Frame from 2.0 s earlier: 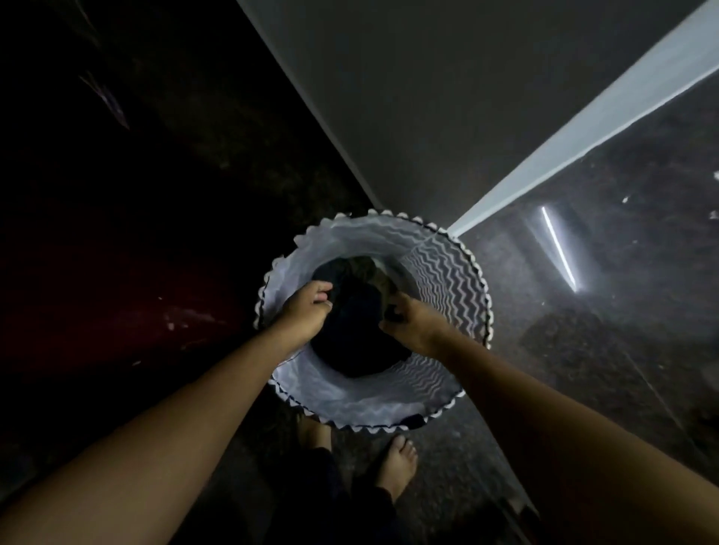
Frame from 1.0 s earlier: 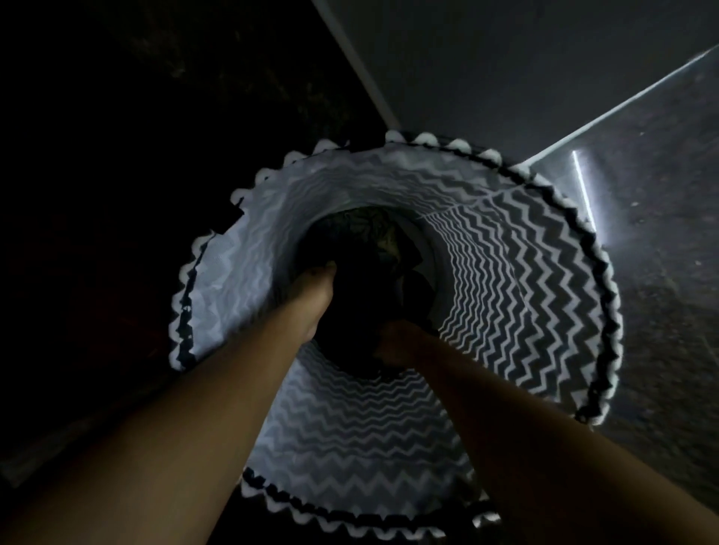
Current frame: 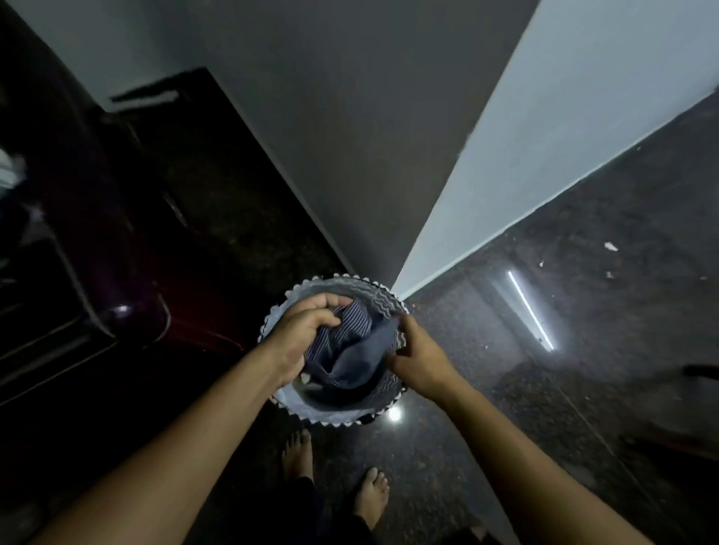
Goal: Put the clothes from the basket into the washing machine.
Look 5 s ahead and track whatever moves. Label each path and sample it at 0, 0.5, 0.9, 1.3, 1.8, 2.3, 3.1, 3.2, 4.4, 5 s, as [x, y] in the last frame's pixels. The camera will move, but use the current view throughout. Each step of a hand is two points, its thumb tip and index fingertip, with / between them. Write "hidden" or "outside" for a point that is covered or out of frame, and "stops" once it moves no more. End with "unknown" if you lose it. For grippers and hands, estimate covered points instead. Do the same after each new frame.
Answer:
dark blue striped garment: [351, 351] [369, 298] [374, 371] hidden hidden [533, 84] hidden hidden hidden outside
right hand: [380, 358]/[391, 312] [448, 269]/[410, 252] unknown

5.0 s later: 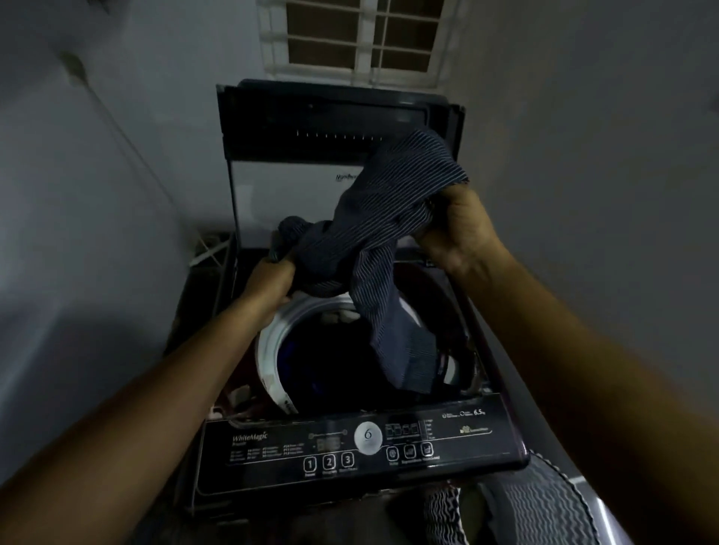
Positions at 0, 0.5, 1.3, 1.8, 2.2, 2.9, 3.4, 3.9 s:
dark blue striped garment: [376, 236] [349, 336] [356, 334] [361, 331] [358, 338] [382, 348] stops
left hand: [300, 247]/[304, 255] [304, 317]/[291, 284] [348, 325]/[334, 317] [351, 353]/[347, 311] [344, 371]/[343, 324] [478, 332]/[480, 289] [634, 402]/[617, 349] [625, 476]/[604, 440]
right hand: [416, 189]/[403, 176] [414, 328]/[417, 299] [346, 354]/[367, 323] [357, 339]/[374, 333] [358, 381]/[362, 365] [524, 346]/[531, 326] [690, 428]/[683, 401] [665, 490]/[655, 472]

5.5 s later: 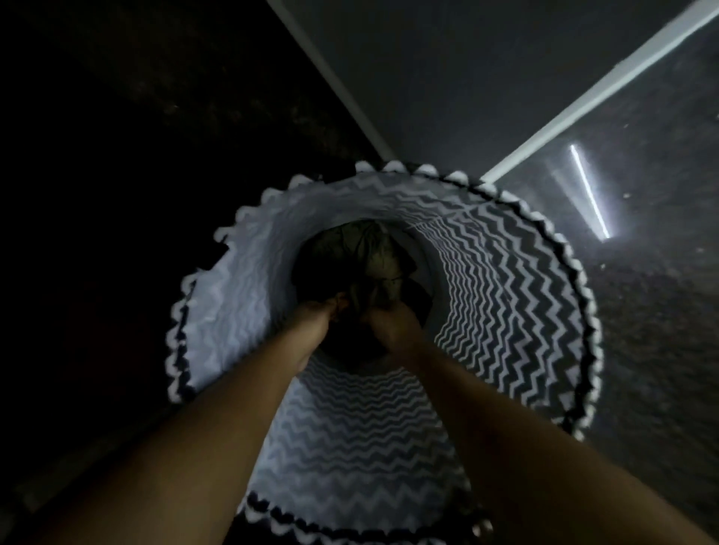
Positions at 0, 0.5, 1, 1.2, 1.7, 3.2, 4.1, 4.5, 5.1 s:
brown T-shirt with orange print: [368, 281] [426, 373] hidden hidden hidden hidden hidden hidden hidden
olive green garment: [328, 256] [328, 256] [328, 256] [328, 256] [328, 256] [328, 256] [328, 256] [328, 256] [368, 282]
left hand: [337, 298]/[347, 308] [348, 321]/[379, 325] unknown

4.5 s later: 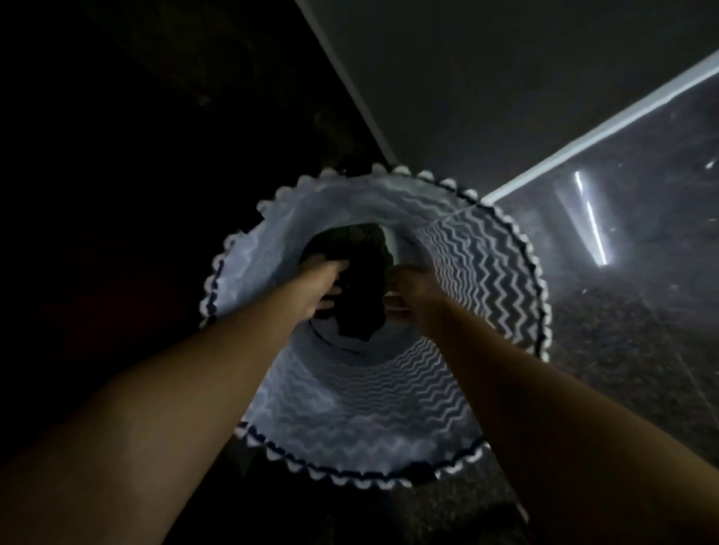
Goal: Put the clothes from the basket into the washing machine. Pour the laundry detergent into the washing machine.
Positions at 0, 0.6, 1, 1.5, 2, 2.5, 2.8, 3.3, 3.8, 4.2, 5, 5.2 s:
olive green garment: [357, 275] [366, 279] [400, 321] hidden hidden hidden hidden hidden hidden hidden hidden hidden
left hand: [348, 261]/[337, 259] [363, 282]/[369, 285] [348, 298]/[353, 311] unknown
right hand: [390, 274]/[383, 277] [380, 269]/[381, 281] [407, 299]/[400, 283] unknown

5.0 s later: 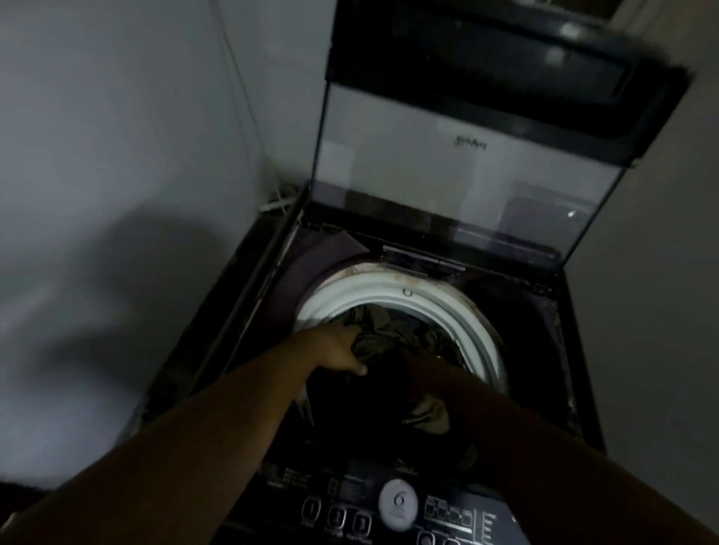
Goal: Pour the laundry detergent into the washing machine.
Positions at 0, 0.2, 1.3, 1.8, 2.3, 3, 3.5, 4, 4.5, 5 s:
olive green garment: [380, 354] [370, 372] hidden hidden hidden hidden hidden hidden hidden hidden
left hand: [370, 373]/[360, 331] [335, 366]/[323, 312] unknown
right hand: [404, 374]/[407, 351] [388, 381]/[386, 340] outside outside outside outside outside unknown

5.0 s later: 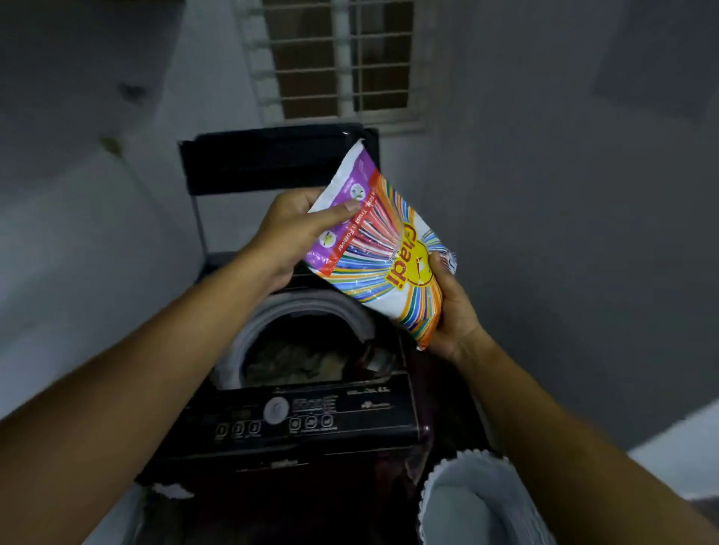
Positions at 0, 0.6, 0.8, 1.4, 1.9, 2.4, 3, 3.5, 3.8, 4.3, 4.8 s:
colorful Ghadi detergent packet: [384, 247] [477, 336] [473, 351] [472, 354] [473, 349] [478, 345] [478, 332] [475, 337] [479, 330] [475, 333] [478, 325]
left hand: [356, 209]/[356, 213] [429, 293]/[432, 293] [426, 306]/[429, 309] [421, 314]/[425, 320] [424, 307]/[427, 313] [427, 303]/[431, 308] [424, 294]/[429, 299] [420, 301]/[425, 306] [422, 292]/[428, 298] [419, 299]/[425, 304] [420, 292]/[426, 297]
right hand: [431, 258]/[399, 262] [509, 339]/[515, 335] [496, 354]/[511, 352] [482, 348]/[504, 346] [484, 344]/[509, 343] [494, 340]/[515, 337] [493, 327]/[512, 322] [496, 328]/[509, 323] [501, 320]/[521, 319] [497, 321]/[509, 319] [499, 314]/[511, 311]

